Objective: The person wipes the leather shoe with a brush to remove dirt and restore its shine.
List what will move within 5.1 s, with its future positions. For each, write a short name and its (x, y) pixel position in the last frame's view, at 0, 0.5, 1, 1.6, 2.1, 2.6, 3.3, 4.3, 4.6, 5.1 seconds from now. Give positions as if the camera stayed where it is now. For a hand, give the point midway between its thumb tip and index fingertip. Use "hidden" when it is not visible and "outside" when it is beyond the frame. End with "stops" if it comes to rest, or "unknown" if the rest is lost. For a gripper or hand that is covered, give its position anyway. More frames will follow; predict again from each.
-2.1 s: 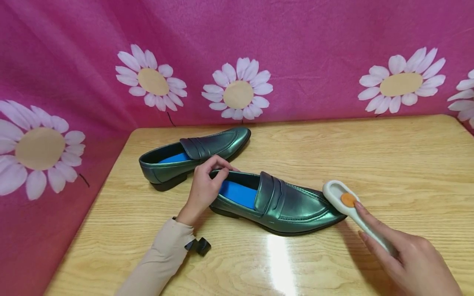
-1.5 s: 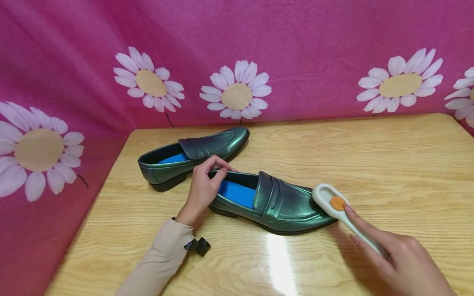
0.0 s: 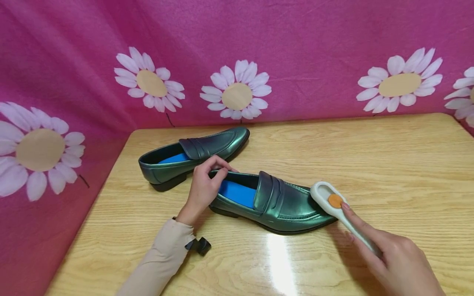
white shoe brush with orange button: (343, 215) (335, 225) (327, 235) (327, 235) (328, 228) (332, 223) (333, 224) (327, 229) (324, 231) (338, 216)
right hand: (341, 218) (334, 229) (330, 235) (329, 232) (328, 229) (330, 226) (329, 230) (326, 232) (323, 233) (337, 218)

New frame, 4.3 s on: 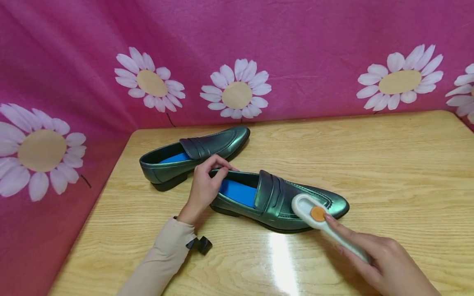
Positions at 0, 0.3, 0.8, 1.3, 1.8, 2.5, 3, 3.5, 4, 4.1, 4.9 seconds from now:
metallic green leather loafer: (278, 201) (277, 201) (278, 202) (278, 201) (278, 202) (278, 202) (278, 202) (279, 202) (280, 204) (287, 206) (291, 191)
white shoe brush with orange button: (328, 227) (325, 229) (339, 214) (329, 223) (327, 226) (335, 217) (338, 216) (338, 217) (347, 209) (351, 208) (338, 214)
left hand: (233, 166) (233, 166) (233, 166) (232, 166) (230, 169) (229, 171) (228, 171) (226, 171) (221, 173) (226, 173) (227, 169)
right hand: (327, 230) (325, 231) (338, 216) (330, 224) (330, 225) (333, 221) (336, 218) (337, 219) (345, 212) (348, 212) (339, 214)

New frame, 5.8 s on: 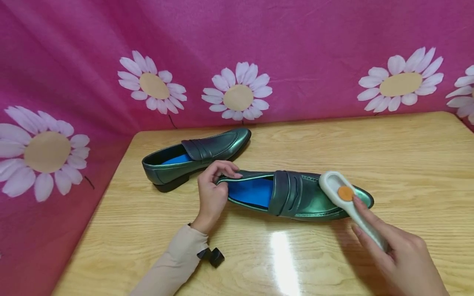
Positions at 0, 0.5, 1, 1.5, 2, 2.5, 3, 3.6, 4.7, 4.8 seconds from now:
metallic green leather loafer: (293, 195) (292, 197) (292, 197) (292, 196) (292, 197) (288, 208) (284, 214) (280, 192) (295, 214) (296, 214)
white shoe brush with orange button: (353, 209) (367, 204) (349, 213) (358, 209) (342, 218) (334, 229) (321, 219) (313, 238) (312, 233) (308, 232)
left hand: (232, 175) (232, 180) (232, 182) (232, 181) (232, 178) (227, 174) (226, 178) (217, 171) (239, 183) (240, 183)
right hand: (349, 213) (365, 207) (351, 212) (356, 212) (342, 218) (334, 229) (325, 221) (318, 237) (318, 230) (317, 232)

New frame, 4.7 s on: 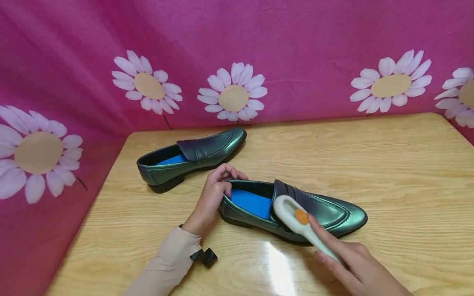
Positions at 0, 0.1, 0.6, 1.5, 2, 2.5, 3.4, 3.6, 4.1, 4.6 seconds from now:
white shoe brush with orange button: (307, 230) (303, 230) (308, 228) (310, 202) (300, 197) (299, 211) (315, 237) (310, 215) (306, 192) (314, 227)
right hand: (314, 227) (312, 229) (310, 233) (313, 202) (303, 201) (305, 213) (315, 235) (313, 217) (307, 192) (315, 227)

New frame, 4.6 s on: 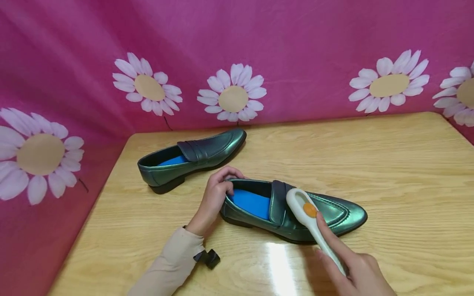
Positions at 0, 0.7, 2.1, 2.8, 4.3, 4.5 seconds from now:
white shoe brush with orange button: (314, 226) (306, 213) (316, 245) (313, 210) (307, 190) (319, 210)
right hand: (315, 226) (309, 213) (319, 245) (315, 210) (308, 191) (319, 211)

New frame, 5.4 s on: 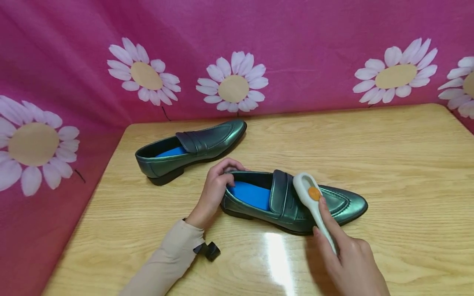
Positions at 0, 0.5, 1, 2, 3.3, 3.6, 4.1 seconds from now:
metallic green leather loafer: (291, 202) (291, 202) (290, 204) (279, 169) (292, 194) (292, 194) (293, 200)
white shoe brush with orange button: (315, 210) (310, 187) (305, 177) (335, 179) (345, 195) (335, 196) (327, 195)
left hand: (240, 174) (241, 174) (241, 174) (229, 167) (234, 201) (230, 203) (228, 220)
right hand: (316, 209) (312, 186) (306, 176) (336, 179) (347, 198) (336, 201) (325, 201)

